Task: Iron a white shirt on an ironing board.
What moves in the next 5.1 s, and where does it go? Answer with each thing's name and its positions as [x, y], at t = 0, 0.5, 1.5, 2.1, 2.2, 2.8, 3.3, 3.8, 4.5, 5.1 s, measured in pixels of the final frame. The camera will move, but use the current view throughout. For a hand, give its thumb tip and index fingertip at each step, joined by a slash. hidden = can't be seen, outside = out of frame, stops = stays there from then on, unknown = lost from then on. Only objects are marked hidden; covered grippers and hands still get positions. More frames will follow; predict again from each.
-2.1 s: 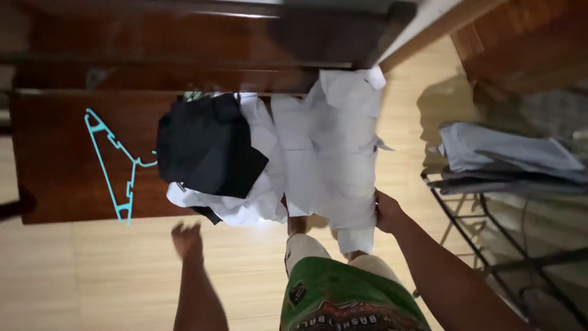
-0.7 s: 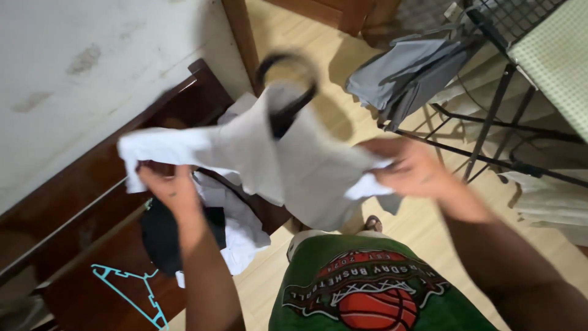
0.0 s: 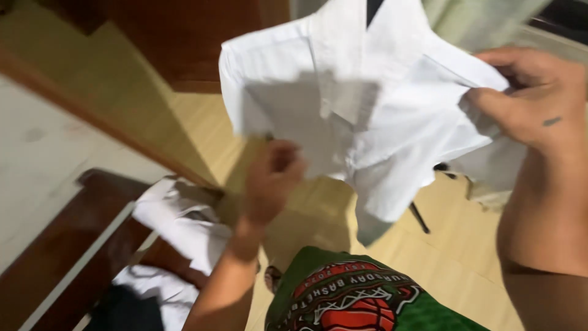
white collared shirt: [367, 110] [371, 108] [350, 120] [342, 152] [346, 150] [341, 149] [339, 147] [338, 149] [332, 141] [329, 156]
black plastic hanger: [373, 13] [416, 7] [418, 3] [399, 94] [391, 95] [391, 95] [391, 95] [391, 95] [391, 95] [369, 186]
left hand: [300, 164]/[293, 151] [337, 128]/[338, 128] [305, 125]/[310, 124] [358, 142]/[356, 143] [353, 146]/[353, 146] [344, 154]/[343, 156] [350, 152]/[351, 150] [326, 137]/[326, 140] [299, 116]/[301, 96] [271, 99]/[279, 94]
right hand: [472, 89]/[473, 60] [473, 129]/[471, 104] [438, 151]/[454, 122] [394, 161]/[393, 159] [363, 158]/[363, 164] [356, 153]/[353, 160] [362, 156]/[357, 163] [369, 164]/[364, 170] [366, 151]/[391, 131] [420, 194]/[416, 181]

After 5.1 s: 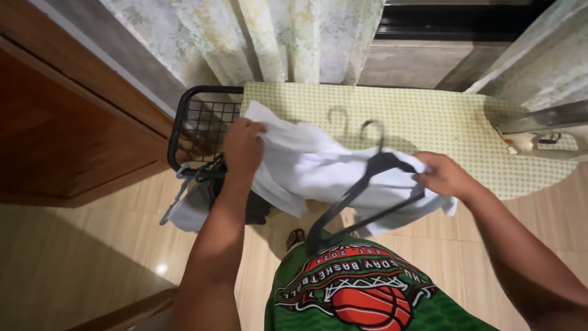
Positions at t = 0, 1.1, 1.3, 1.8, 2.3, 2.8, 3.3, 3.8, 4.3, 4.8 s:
white collared shirt: [326, 173] [421, 210] [429, 209] [430, 209] [411, 217] [403, 212] [442, 179] [442, 174] [434, 172] [441, 193]
black plastic hanger: [372, 188] [184, 198] [203, 281] [223, 212] [221, 200] hidden hidden hidden hidden hidden
left hand: [258, 139]/[263, 132] [187, 209]/[204, 199] [207, 276]/[218, 271] [233, 217]/[235, 221] [208, 225]/[206, 226] [415, 202]/[400, 191] [423, 184]/[430, 161] [446, 138]/[428, 138] [482, 199]/[478, 186] [422, 164]/[421, 166]
right hand: [416, 179]/[409, 169] [459, 192]/[459, 197] [472, 191]/[471, 194] [472, 191]/[475, 194] [463, 209]/[469, 207] [442, 207]/[428, 189] [481, 188]/[477, 178] [479, 170]/[489, 168] [422, 175]/[422, 170] [445, 145]/[426, 140]

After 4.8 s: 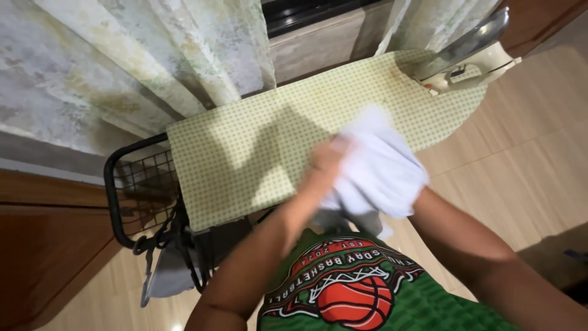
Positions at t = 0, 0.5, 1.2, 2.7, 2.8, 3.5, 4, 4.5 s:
white collared shirt: [375, 170] [363, 194] [271, 187] [303, 148] [301, 149] [291, 150] [293, 155] [296, 155]
cream and steel clothes iron: [464, 61] [464, 61] [464, 61] [464, 61] [464, 61] [464, 61] [464, 61] [431, 89]
left hand: [349, 149]/[350, 149] [372, 187]/[367, 189] [185, 150]/[185, 147] [218, 118]/[215, 121] [220, 121]/[213, 124] [215, 182]/[190, 181] [208, 171]/[209, 170] [221, 181]/[212, 174]
right hand: [359, 125]/[344, 124] [394, 202]/[397, 163] [396, 187]/[397, 183] [385, 63]/[390, 65] [385, 68]/[391, 62] [403, 157]/[409, 159] [475, 112]/[486, 92] [461, 78]/[457, 64]

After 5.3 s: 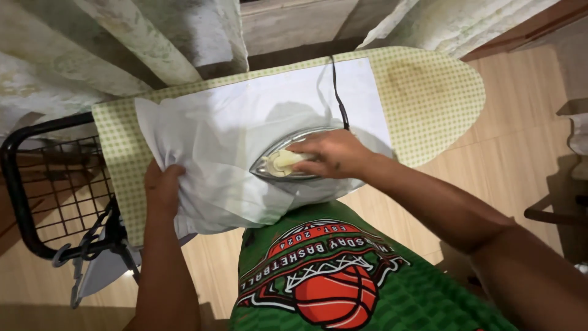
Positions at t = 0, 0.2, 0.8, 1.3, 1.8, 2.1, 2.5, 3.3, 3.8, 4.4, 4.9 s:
white collared shirt: [262, 143] [261, 150] [268, 140] [265, 143] [262, 150] [265, 149] [271, 146] [263, 152] stops
cream and steel clothes iron: [299, 158] [336, 147] [253, 170] [248, 170] [255, 166] [216, 166] [239, 170] [371, 148] [230, 166] [319, 130] [191, 165]
left hand: [179, 169]/[171, 153] [177, 172]/[171, 157] [173, 162]/[171, 154] [161, 152]/[162, 153] [147, 152]/[157, 153] [143, 139]/[154, 140] [155, 143]/[164, 148] [151, 148]/[155, 146] [148, 148]/[152, 147] [150, 148]/[154, 145] [147, 145]/[145, 141]
right hand: [300, 171]/[292, 149] [343, 154]/[333, 136] [241, 180]/[236, 159] [241, 174]/[240, 153] [254, 166]/[253, 144] [205, 172]/[206, 149] [231, 170]/[230, 148] [385, 148]/[378, 128] [228, 173]/[225, 151] [323, 127]/[314, 109] [182, 167]/[180, 142]

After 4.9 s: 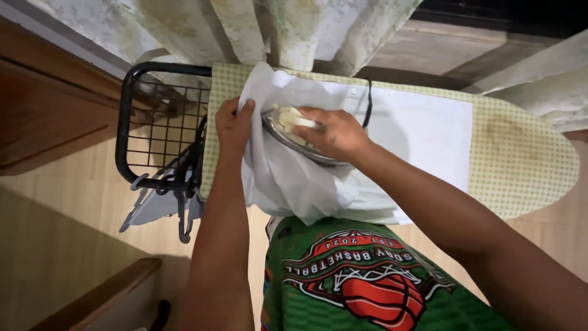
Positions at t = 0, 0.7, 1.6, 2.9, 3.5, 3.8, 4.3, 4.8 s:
white collared shirt: [349, 147] [352, 149] [346, 147] [336, 146] [338, 146] [337, 147] [335, 146] [340, 142]
cream and steel clothes iron: [303, 133] [321, 131] [352, 123] [420, 147] [442, 149] [456, 144] [458, 138] [490, 185]
right hand: [295, 132]/[298, 109] [315, 122]/[320, 104] [350, 115]/[352, 99] [421, 129]/[426, 118] [450, 129]/[454, 127] [472, 120]/[474, 118] [475, 112]/[475, 111] [503, 183]/[504, 170]

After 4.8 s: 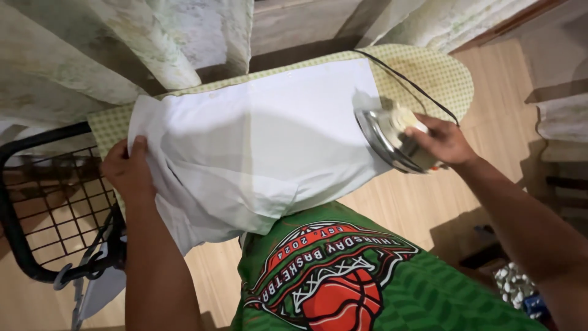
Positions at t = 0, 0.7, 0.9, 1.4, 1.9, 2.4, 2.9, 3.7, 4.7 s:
white collared shirt: [257, 147] [264, 152] [266, 153] [269, 152] [263, 154] [264, 153] [268, 153] [274, 150] [267, 156]
cream and steel clothes iron: [402, 138] [261, 164] [211, 169] [203, 165] [258, 140] [248, 133] [253, 152] [233, 141] [293, 127]
left hand: [142, 139]/[141, 141] [134, 140]/[132, 138] [134, 140]/[135, 137] [135, 139]/[139, 137] [141, 141]/[142, 138] [147, 138]/[147, 137] [153, 138]/[155, 138] [153, 136]/[155, 145] [149, 140]/[150, 145]
right hand: [411, 133]/[409, 119] [259, 173]/[251, 147] [202, 175]/[193, 150] [194, 171]/[189, 146] [244, 124]/[261, 106] [230, 105]/[249, 111] [237, 140]/[241, 129] [213, 125]/[228, 116] [286, 105]/[292, 99]

